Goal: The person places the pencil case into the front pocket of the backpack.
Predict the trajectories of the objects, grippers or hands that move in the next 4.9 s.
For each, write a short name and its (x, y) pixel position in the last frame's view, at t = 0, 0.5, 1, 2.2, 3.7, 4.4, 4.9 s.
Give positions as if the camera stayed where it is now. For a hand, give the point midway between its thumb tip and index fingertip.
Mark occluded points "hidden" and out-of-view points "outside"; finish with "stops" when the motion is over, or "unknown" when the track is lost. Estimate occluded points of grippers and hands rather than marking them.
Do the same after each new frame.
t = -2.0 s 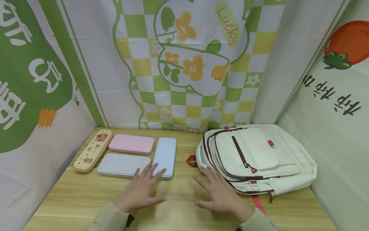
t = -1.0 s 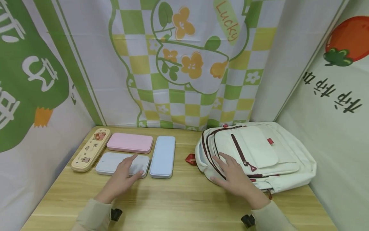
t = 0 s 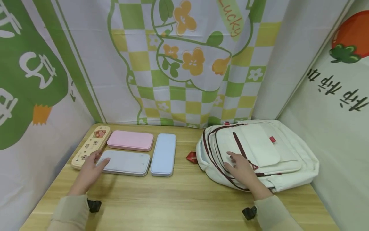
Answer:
left hand: (109, 153) (107, 156) (107, 158) (109, 164) (108, 160) (104, 167) (102, 171)

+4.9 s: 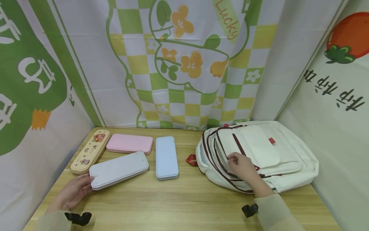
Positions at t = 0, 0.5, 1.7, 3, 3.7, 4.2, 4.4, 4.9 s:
white pencil case: (119, 170) (115, 166) (178, 154) (220, 161) (236, 163) (240, 161) stops
left hand: (101, 175) (95, 173) (157, 158) (200, 159) (218, 161) (227, 160) (228, 158) (236, 161)
right hand: (230, 159) (238, 153) (251, 147) (258, 147) (256, 148) (251, 149) (250, 149) (248, 150)

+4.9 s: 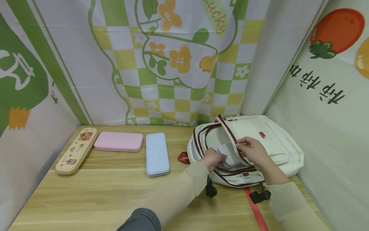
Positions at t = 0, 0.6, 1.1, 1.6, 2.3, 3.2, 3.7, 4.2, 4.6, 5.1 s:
light blue pencil case: (157, 154) (157, 154) (157, 154) (157, 154) (157, 154) (157, 154) (158, 154) (159, 153) (161, 149) (161, 146)
left hand: (226, 155) (223, 150) (213, 143) (193, 140) (163, 144) (153, 158) (158, 161) (160, 161) (157, 160) (157, 158)

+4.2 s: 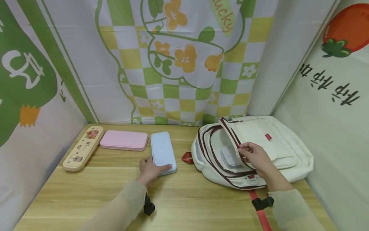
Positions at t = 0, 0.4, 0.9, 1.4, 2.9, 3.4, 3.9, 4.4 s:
light blue pencil case: (163, 153) (164, 149) (165, 146) (163, 146) (173, 133) (184, 133) (205, 137) (210, 139)
left hand: (164, 160) (161, 160) (161, 158) (152, 153) (164, 147) (174, 144) (189, 141) (194, 138)
right hand: (240, 148) (240, 149) (239, 150) (239, 149) (243, 147) (246, 146) (250, 145) (251, 145)

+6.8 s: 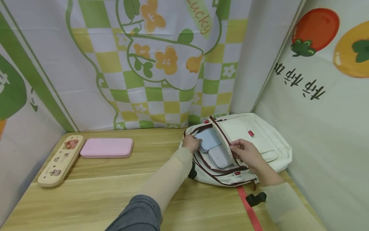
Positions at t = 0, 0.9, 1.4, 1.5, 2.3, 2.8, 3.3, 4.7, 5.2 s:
left hand: (201, 139) (187, 133) (161, 129) (156, 129) (100, 140) (72, 148) unknown

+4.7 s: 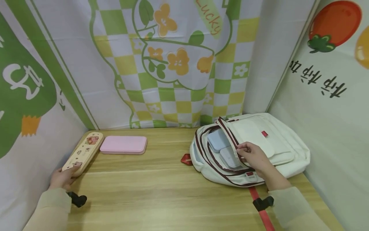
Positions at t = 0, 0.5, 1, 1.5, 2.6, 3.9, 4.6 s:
yellow cartoon pencil case: (82, 153) (85, 151) (84, 149) (97, 135) (153, 136) (204, 154) (214, 155)
left hand: (79, 164) (69, 163) (70, 158) (84, 147) (135, 142) (184, 152) (196, 154)
right hand: (238, 149) (238, 150) (238, 149) (238, 149) (242, 145) stops

